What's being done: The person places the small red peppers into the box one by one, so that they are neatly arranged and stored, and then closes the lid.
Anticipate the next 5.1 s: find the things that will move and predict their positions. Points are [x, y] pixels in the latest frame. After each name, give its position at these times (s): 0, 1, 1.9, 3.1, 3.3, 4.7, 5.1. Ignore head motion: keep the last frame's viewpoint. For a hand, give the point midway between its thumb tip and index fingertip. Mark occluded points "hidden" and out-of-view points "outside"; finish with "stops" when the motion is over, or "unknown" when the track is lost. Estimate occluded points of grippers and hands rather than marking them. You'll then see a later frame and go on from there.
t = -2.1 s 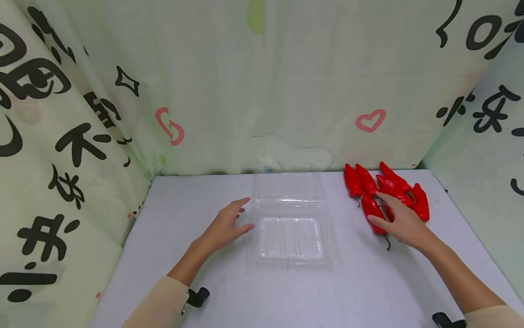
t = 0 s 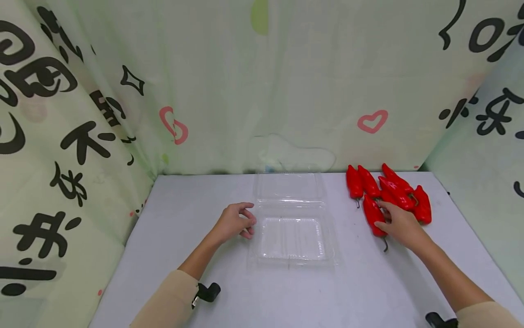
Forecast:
small red pepper: [374, 217] [368, 215] [369, 216] [366, 201] [360, 198] [317, 200] [307, 204]
right hand: [384, 216] [377, 217] [379, 217] [374, 203] [369, 201] [330, 204] [320, 206]

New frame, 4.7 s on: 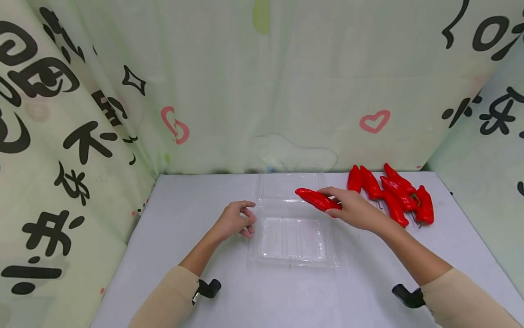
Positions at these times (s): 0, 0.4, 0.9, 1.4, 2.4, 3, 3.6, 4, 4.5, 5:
small red pepper: [318, 200] [308, 203] [298, 209] [291, 212] [287, 218] [288, 221] [288, 220] stops
right hand: [331, 204] [321, 206] [312, 211] [306, 213] [302, 220] stops

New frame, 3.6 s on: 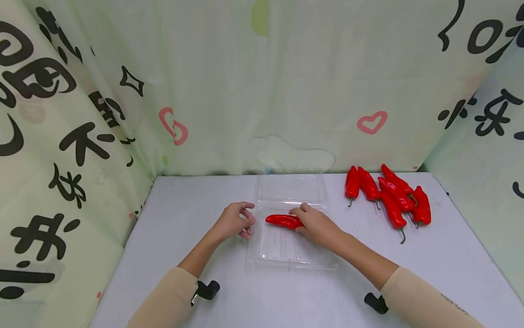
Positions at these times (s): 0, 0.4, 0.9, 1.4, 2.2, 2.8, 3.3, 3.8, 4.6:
right hand: [303, 222] [303, 224] [303, 221] [303, 221] [302, 221] [302, 220] [306, 219] [317, 214] [363, 204]

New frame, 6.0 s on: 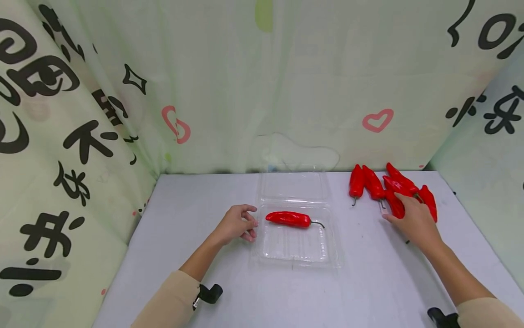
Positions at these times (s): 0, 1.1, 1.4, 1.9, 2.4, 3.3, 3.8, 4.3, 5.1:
small red pepper: [395, 206] [396, 207] [396, 206] [396, 203] [400, 198] [389, 196] [373, 197] [350, 195] [328, 197]
right hand: [397, 207] [402, 212] [403, 212] [404, 208] [410, 205] [396, 200] [380, 201] [363, 200] [343, 202]

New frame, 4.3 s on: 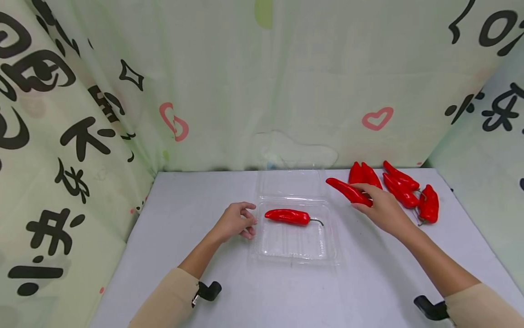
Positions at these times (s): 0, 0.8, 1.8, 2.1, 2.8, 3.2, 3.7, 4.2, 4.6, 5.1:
small red pepper: [350, 192] [328, 195] [302, 207] [296, 212] [290, 220] [290, 225] stops
right hand: [362, 197] [342, 199] [317, 209] [312, 214] [306, 222] [306, 226] stops

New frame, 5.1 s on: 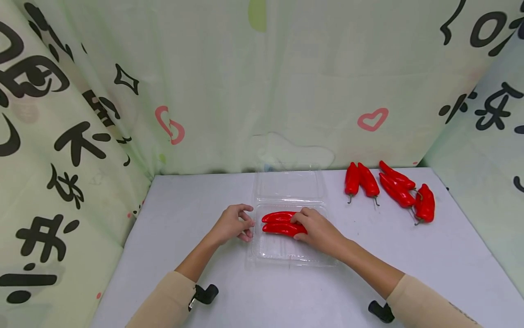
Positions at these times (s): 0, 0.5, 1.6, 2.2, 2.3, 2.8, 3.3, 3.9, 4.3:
right hand: [303, 230] [302, 230] [302, 230] [303, 229] [304, 228] [315, 224] [335, 214] [380, 206] [408, 199]

